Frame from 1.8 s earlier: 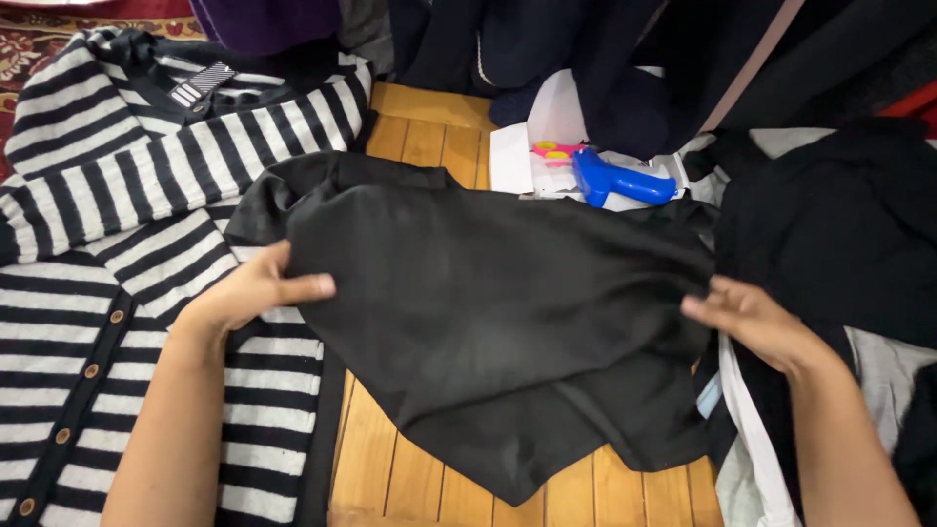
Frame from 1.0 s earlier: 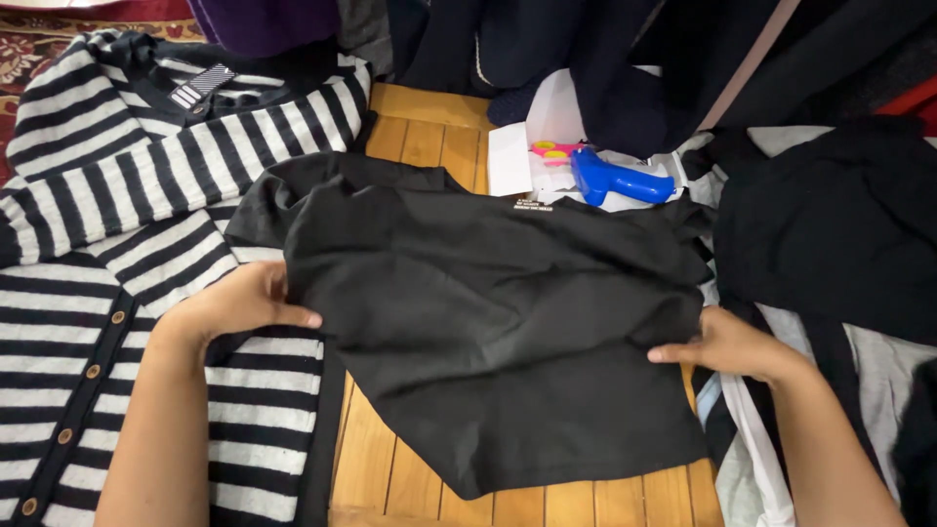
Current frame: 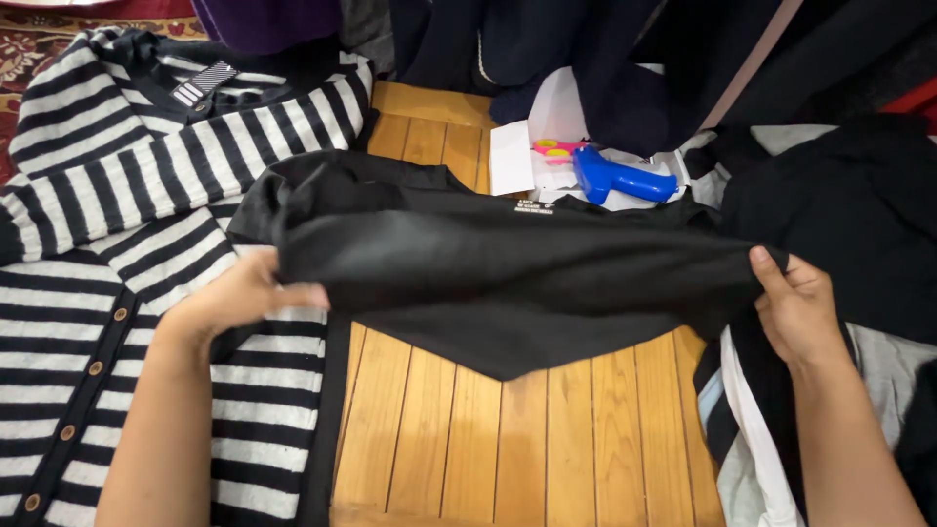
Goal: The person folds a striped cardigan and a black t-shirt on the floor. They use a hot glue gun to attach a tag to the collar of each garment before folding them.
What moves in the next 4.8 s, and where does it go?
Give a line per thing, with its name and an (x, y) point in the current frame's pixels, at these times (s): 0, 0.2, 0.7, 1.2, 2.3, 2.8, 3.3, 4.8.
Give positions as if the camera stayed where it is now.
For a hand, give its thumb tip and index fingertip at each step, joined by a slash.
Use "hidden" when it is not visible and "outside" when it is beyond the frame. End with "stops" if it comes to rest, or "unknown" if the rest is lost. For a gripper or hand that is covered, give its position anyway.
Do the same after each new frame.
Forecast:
black t-shirt: (505, 271) (504, 271) (502, 282) (504, 395) (492, 328) (486, 326) (488, 323) (320, 276)
left hand: (324, 301)/(329, 284) (303, 270)/(322, 241) (304, 255)/(296, 250) (290, 382)/(309, 325) (273, 289)/(248, 305) (256, 265)/(249, 275) (257, 253)/(251, 263) (125, 196)/(91, 160)
right hand: (756, 251)/(753, 266) (765, 253)/(764, 252) (722, 300)/(722, 274) (709, 424)/(709, 351) (670, 306)/(693, 272) (683, 330)/(697, 311) (706, 302)/(695, 315) (504, 229)/(515, 208)

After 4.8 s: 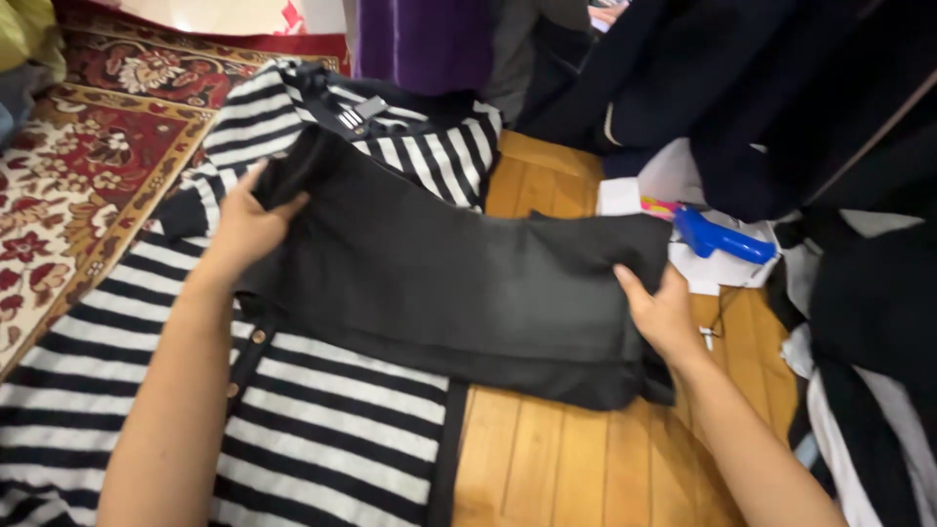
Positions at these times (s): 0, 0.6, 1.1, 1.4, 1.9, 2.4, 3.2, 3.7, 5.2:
black t-shirt: (454, 285) (383, 220) (382, 208) (350, 122) (378, 142) (381, 138) (365, 152) (354, 165) (281, 324)
left hand: (309, 194)/(290, 162) (308, 191)/(270, 173) (235, 158)/(229, 131) (226, 64)/outside (373, 179)/(366, 138) (345, 155)/(359, 128) (271, 144)/(269, 130) (257, 198)/(265, 185) (212, 331)/(193, 294)
right hand: (621, 267)/(631, 250) (470, 238)/(495, 226) (513, 195)/(514, 193) (485, 118)/(507, 112) (515, 146)/(525, 136) (415, 184)/(421, 148) (384, 219)/(379, 213) (402, 231)/(389, 213) (361, 358)/(354, 347)

